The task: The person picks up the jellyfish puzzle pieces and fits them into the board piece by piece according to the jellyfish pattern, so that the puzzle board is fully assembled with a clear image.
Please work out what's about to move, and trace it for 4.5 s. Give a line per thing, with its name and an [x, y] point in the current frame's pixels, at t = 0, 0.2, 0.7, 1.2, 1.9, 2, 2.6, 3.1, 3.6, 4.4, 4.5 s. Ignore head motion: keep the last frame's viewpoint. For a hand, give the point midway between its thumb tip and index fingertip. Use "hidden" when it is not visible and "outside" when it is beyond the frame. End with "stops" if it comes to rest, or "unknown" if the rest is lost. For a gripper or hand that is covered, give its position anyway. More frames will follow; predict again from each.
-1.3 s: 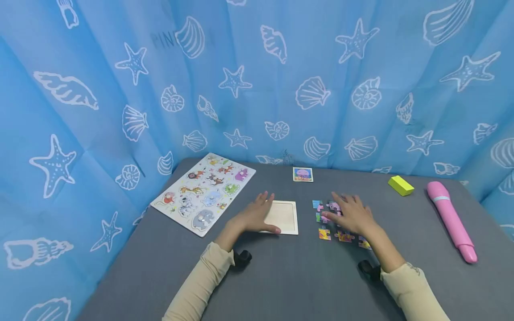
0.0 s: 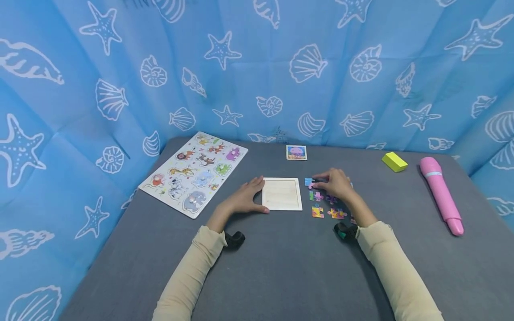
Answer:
blue corner puzzle piece with pink tab: [309, 182] [297, 179] [273, 184] stops
pink puzzle piece with thin blue edge: hidden hidden [328, 183] [328, 183] [328, 183] [328, 183] [328, 183] [328, 183] [307, 177] [280, 183] [280, 183]
right hand: [318, 181] [307, 179] [282, 183] [277, 183] [304, 176] [315, 175] [338, 182] [338, 182] [317, 177] [288, 182] [287, 182]

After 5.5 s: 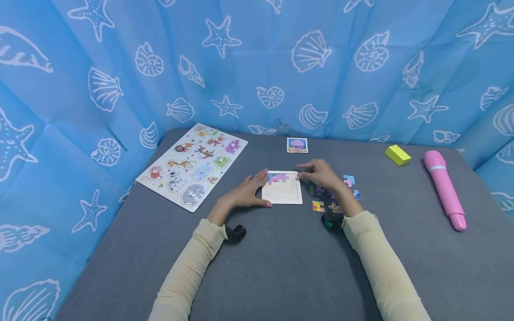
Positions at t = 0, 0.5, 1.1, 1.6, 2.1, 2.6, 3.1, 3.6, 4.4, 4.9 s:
blue corner puzzle piece: [349, 180] [349, 180] [350, 181] [348, 180] [345, 176] [302, 174] [292, 178] stops
right hand: [303, 172] [340, 170] [359, 179] [358, 180] [355, 176] [312, 174] [299, 178] [297, 178] [296, 179] [321, 184]

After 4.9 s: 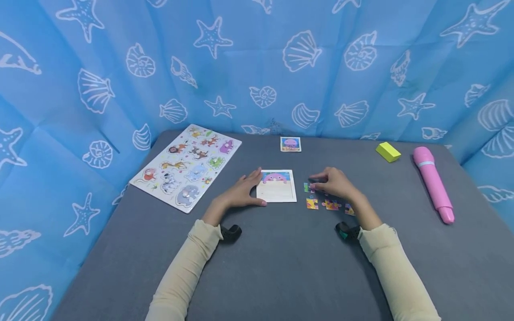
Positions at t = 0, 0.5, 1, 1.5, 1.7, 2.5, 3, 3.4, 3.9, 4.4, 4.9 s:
green and pink puzzle piece: [309, 187] [310, 188] [309, 186] [301, 183] [292, 181] [265, 184] stops
right hand: [315, 182] [319, 188] [317, 188] [311, 184] [301, 181] [272, 184] [269, 184] [269, 183] [287, 177] [319, 177] [336, 189]

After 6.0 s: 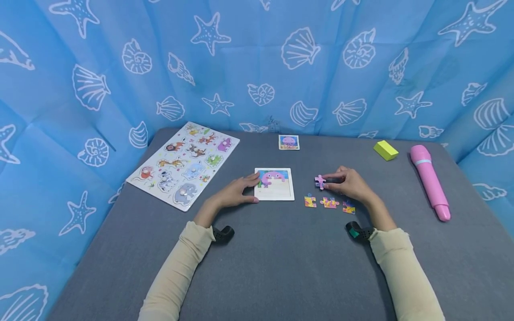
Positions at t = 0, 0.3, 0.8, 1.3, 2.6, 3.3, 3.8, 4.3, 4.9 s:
pink cross-shaped puzzle piece: [320, 182] [306, 176] [278, 179] [273, 182] stops
right hand: [328, 182] [315, 178] [286, 179] [280, 182] [286, 182] [341, 182] [353, 188] [354, 190] [350, 186]

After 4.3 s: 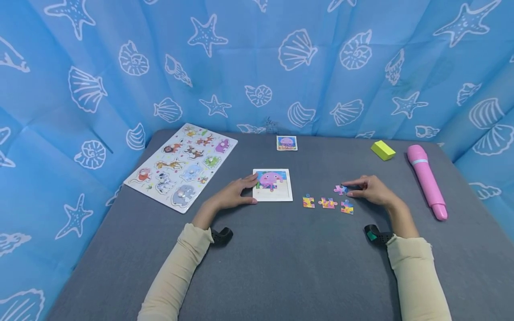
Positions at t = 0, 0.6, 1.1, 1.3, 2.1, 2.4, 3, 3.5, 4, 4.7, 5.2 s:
pink and blue puzzle piece: [341, 189] [338, 185] [305, 179] [290, 181] [282, 183] stops
yellow-orange corner puzzle piece: [308, 202] [308, 202] [308, 202] [308, 202] [308, 202] [308, 202] [308, 202] [308, 202] [308, 202] [306, 199] [297, 192]
right hand: [351, 190] [348, 186] [314, 181] [300, 183] [288, 184] [285, 184] [288, 182] [309, 192] [315, 202] [315, 199] [306, 194]

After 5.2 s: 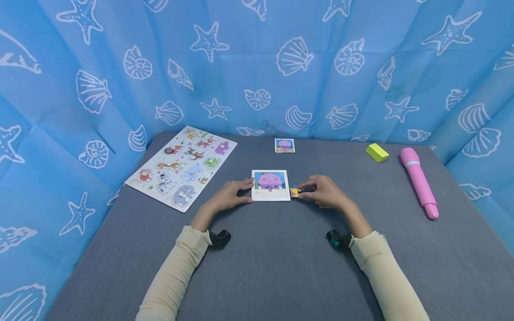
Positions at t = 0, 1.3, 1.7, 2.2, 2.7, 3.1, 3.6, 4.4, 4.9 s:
yellow-orange corner puzzle piece: [295, 192] [260, 192] stops
orange and pink puzzle piece: [324, 202] [324, 202] [324, 202] [324, 202] [324, 202] [324, 202] [325, 203] [324, 202] [313, 194]
right hand: [303, 194] [266, 193] [264, 191] [265, 190] [283, 186] [315, 190] [331, 203] [331, 201] [321, 194]

